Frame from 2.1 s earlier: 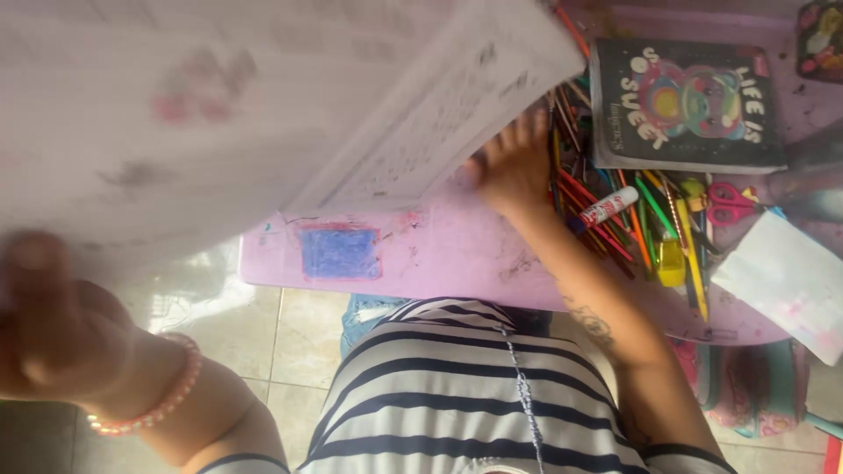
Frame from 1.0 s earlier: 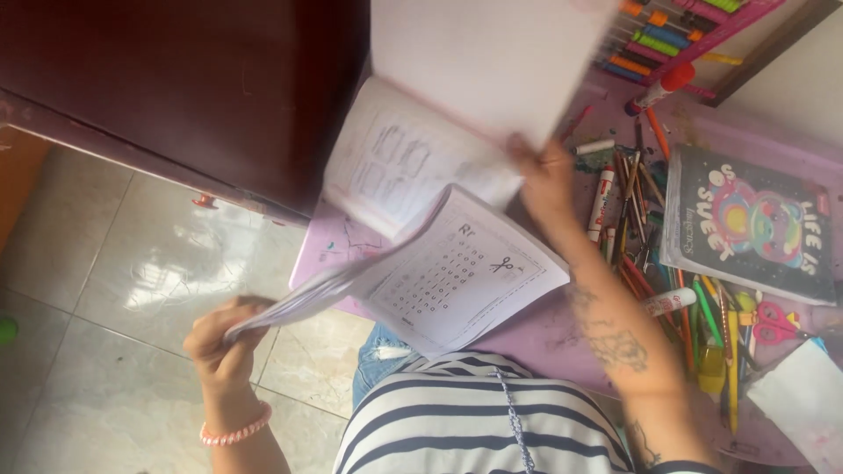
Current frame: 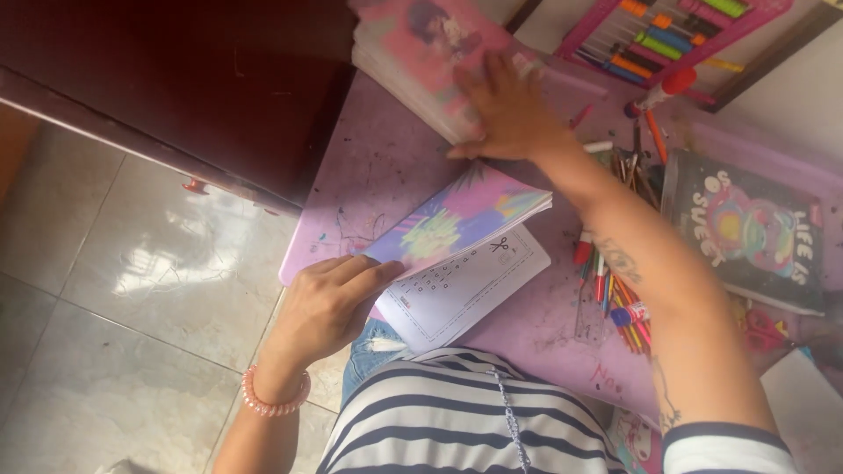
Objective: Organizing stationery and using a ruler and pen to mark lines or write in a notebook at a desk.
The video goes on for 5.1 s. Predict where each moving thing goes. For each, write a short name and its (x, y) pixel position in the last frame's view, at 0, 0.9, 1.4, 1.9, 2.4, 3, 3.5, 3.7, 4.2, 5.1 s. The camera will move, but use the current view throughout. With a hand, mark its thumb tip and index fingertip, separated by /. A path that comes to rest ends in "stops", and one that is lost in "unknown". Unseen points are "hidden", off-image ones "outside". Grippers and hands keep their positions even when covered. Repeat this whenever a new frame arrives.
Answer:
lined notebook with pastel purple cover: (448, 250) (475, 206) (484, 224) (500, 229) (560, 232) (497, 214) (478, 219) (489, 210) (485, 214) (505, 219)
notebook with pink cartoon cover: (441, 55) hidden hidden hidden hidden hidden hidden hidden hidden outside
left hand: (380, 291)/(397, 267) (350, 177)/(345, 159) (369, 214)/(363, 218) (441, 207)/(470, 230) (511, 229)/(527, 249) (444, 245)/(425, 183) (437, 224)/(409, 147) (396, 190)/(378, 136) (478, 237)/(455, 194) (433, 216)/(425, 216)
right hand: (466, 155)/(464, 77) (601, 148)/(553, 135) (558, 197)/(561, 166) (693, 188)/(633, 132) (708, 254)/(681, 201) (608, 250)/(603, 247) (563, 236)/(524, 224) (554, 249)/(549, 225) (558, 219)/(571, 199) (618, 250)/(624, 255)

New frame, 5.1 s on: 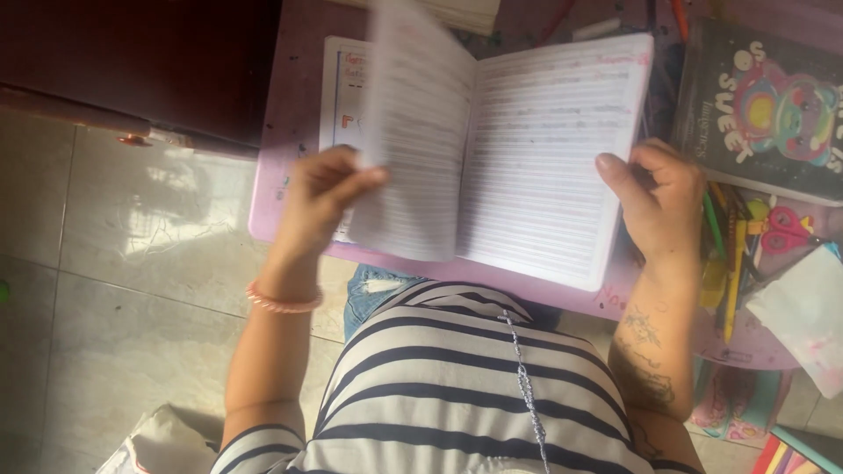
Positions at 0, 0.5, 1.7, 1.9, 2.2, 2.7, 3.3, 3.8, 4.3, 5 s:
lined notebook with pastel purple cover: (468, 158) (451, 143) stops
black notebook with colorful bear: (771, 108) (771, 108) (842, 157) (817, 136) outside outside outside outside stops
white pencil pouch with blue zipper: (803, 313) (803, 313) (803, 313) (803, 313) (803, 313) (803, 313) (803, 313) (784, 350) (790, 206) (773, 162)
pile of colored pencils: (718, 230) (718, 230) (718, 230) (718, 230) (718, 230) (718, 230) (702, 215) (711, 226) stops
left hand: (379, 172)/(375, 175) (401, 173)/(373, 110) (505, 181)/(507, 125) (648, 165)/(730, 134) (680, 162)/(786, 139) (814, 58)/outside (765, 98)/(802, 105) (802, 198)/outside outside (734, 146)/(755, 132)
right hand: (597, 162)/(609, 166) (537, 188)/(583, 154) (770, 229)/(794, 183) (816, 210)/(830, 151) (820, 203)/(831, 153) unknown

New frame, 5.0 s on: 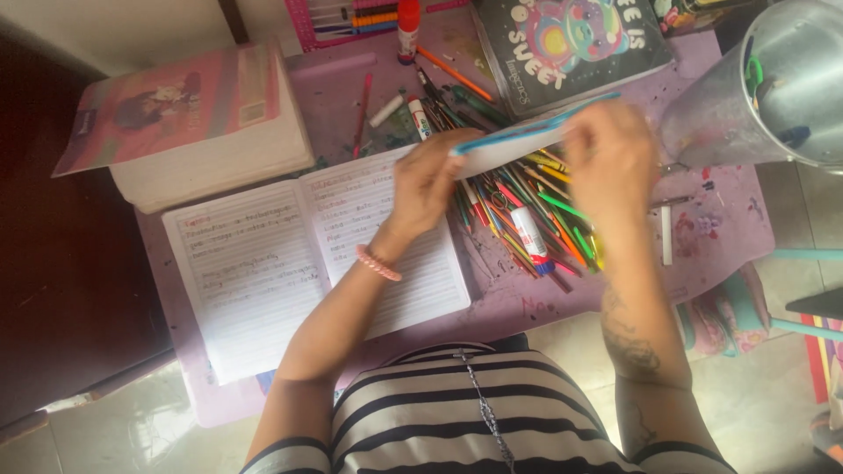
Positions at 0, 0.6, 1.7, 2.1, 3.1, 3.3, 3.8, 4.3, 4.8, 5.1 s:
white pencil pouch with blue zipper: (527, 138) (515, 151) (490, 141) (494, 148) (591, 42) (527, 103) (527, 103) (527, 103) hidden hidden
blue felt-tip pen: hidden hidden hidden hidden hidden (554, 70) (366, 201) (352, 246) (384, 287) (394, 290)
blue pen cap: hidden hidden hidden hidden hidden hidden (585, 164) (558, 179) stops
white marker with dark blue cap: hidden (514, 131) hidden hidden hidden hidden (574, 123) stops
white glue stick with blue base: (531, 240) (531, 240) (531, 240) (531, 240) (531, 240) (531, 240) (531, 240) (527, 228) (524, 217) (536, 222)
pile of colored pencils: (514, 198) (514, 198) (514, 198) (514, 198) (514, 198) (514, 198) (514, 198) (503, 176) (534, 192) (545, 194)
left hand: (465, 155)/(475, 138) (453, 151)/(475, 132) (447, 143)/(452, 132) (450, 156)/(455, 151) (534, 66)/(540, 47) (570, 117)/(536, 96) (355, 168)/(344, 217) (364, 241)/(368, 223) (432, 329)/(391, 268) (440, 326)/(399, 265)
right hand: (566, 126)/(576, 133) (512, 200)/(514, 181) (512, 129)/(510, 125) (512, 145)/(506, 142) (669, 15)/(666, 28) (590, 100)/(592, 89) (566, 172)/(576, 165) (485, 232)/(485, 204) (493, 256)/(497, 235) (487, 265)/(508, 236)

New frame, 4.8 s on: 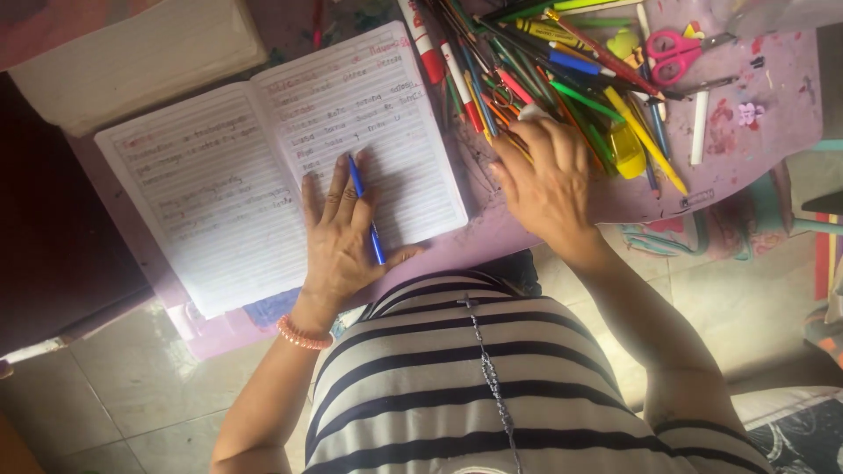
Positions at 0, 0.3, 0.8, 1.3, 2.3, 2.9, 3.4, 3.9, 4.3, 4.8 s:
blue felt-tip pen: (366, 208) (378, 212) (438, 88) (424, 26) (184, 320) hidden hidden hidden (190, 354) (158, 359)
clear plastic ruler: hidden hidden hidden hidden (207, 230) (215, 251) (222, 257) (225, 271) (225, 262) (234, 242)
left hand: (423, 254)/(373, 186) (432, 251)/(383, 182) (468, 123)/(451, 65) (476, 62)/outside (186, 299)/(169, 287) (158, 188)/(168, 184) (162, 185)/(172, 188) unknown
right hand: (493, 169)/(499, 142) (486, 180)/(512, 143) (503, 161)/(514, 144) (517, 176)/(525, 174) (246, 280)/(183, 220) (249, 285)/(179, 221) (249, 287)/(176, 225) (247, 289)/(170, 226) (250, 286)/(181, 223) (277, 281)/(204, 213)

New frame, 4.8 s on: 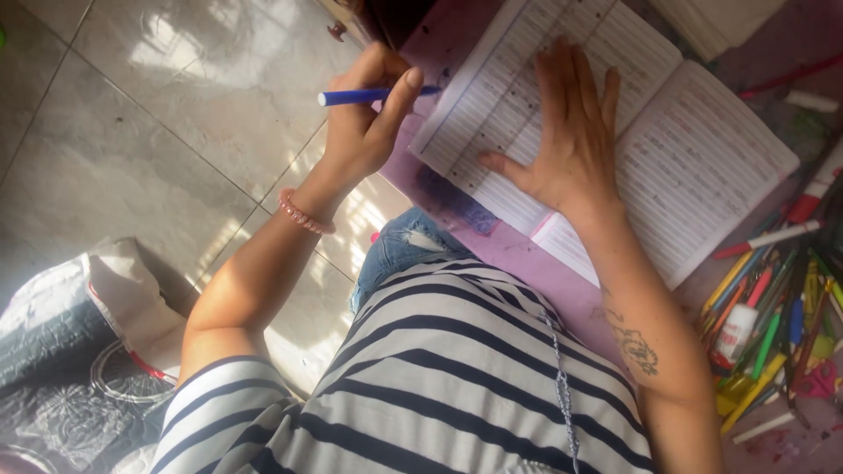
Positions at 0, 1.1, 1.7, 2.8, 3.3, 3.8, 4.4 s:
blue felt-tip pen: (375, 95) hidden (665, 31) hidden hidden hidden (564, 180)
clear plastic ruler: (520, 99) (675, 139) (658, 140) (693, 140) (691, 141) (680, 143) (677, 136)
left hand: (422, 74)/(410, 87) (680, 26)/(678, 19) (678, 51)/(670, 44) unknown
right hand: (486, 160)/(551, 54) (592, 180)/(675, 82) (591, 179)/(670, 76) (611, 184)/(694, 94) (610, 185)/(691, 94) (605, 184)/(686, 91) (611, 173)/(688, 92)

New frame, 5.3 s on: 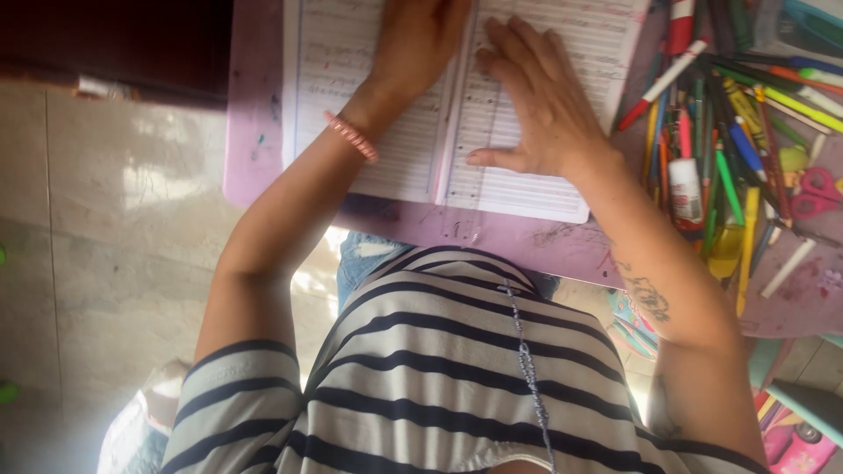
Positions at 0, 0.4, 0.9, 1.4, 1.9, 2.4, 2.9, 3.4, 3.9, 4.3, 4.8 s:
blue felt-tip pen: (478, 70) (517, 2) (695, 110) (686, 156) outside (821, 131) hidden hidden hidden hidden hidden
blue pen cap: (746, 147) (746, 147) (773, 152) (709, 189) outside (825, 172) hidden hidden hidden hidden hidden
clear plastic ruler: (477, 112) (540, 109) stops
white marker with dark blue cap: hidden outside outside outside (790, 140) (716, 167) (628, 198) (692, 181) (694, 236) stops
pile of colored pencils: (718, 145) (718, 145) (718, 145) (718, 145) (718, 145) (718, 145) (718, 145) (718, 145) (718, 145) (718, 145) (698, 174)
left hand: outside/(455, 5) (560, 6)/outside (708, 107)/(706, 108) (717, 162)/(717, 155) (702, 144)/(722, 83) (677, 147)/(694, 106) (622, 200)/(617, 204) (616, 218)/(630, 206) (613, 144)/(653, 110) (606, 101)/(643, 39) (644, 231)/(707, 175)
right hand: (473, 159)/(485, 56) (599, 127)/(657, 56) (786, 169)/(808, 161) (732, 195)/(738, 188) outside outside (606, 221)/(630, 213) (652, 223)/(662, 198) (647, 216)/(663, 199) (651, 223)/(692, 200) (651, 236)/(709, 202)

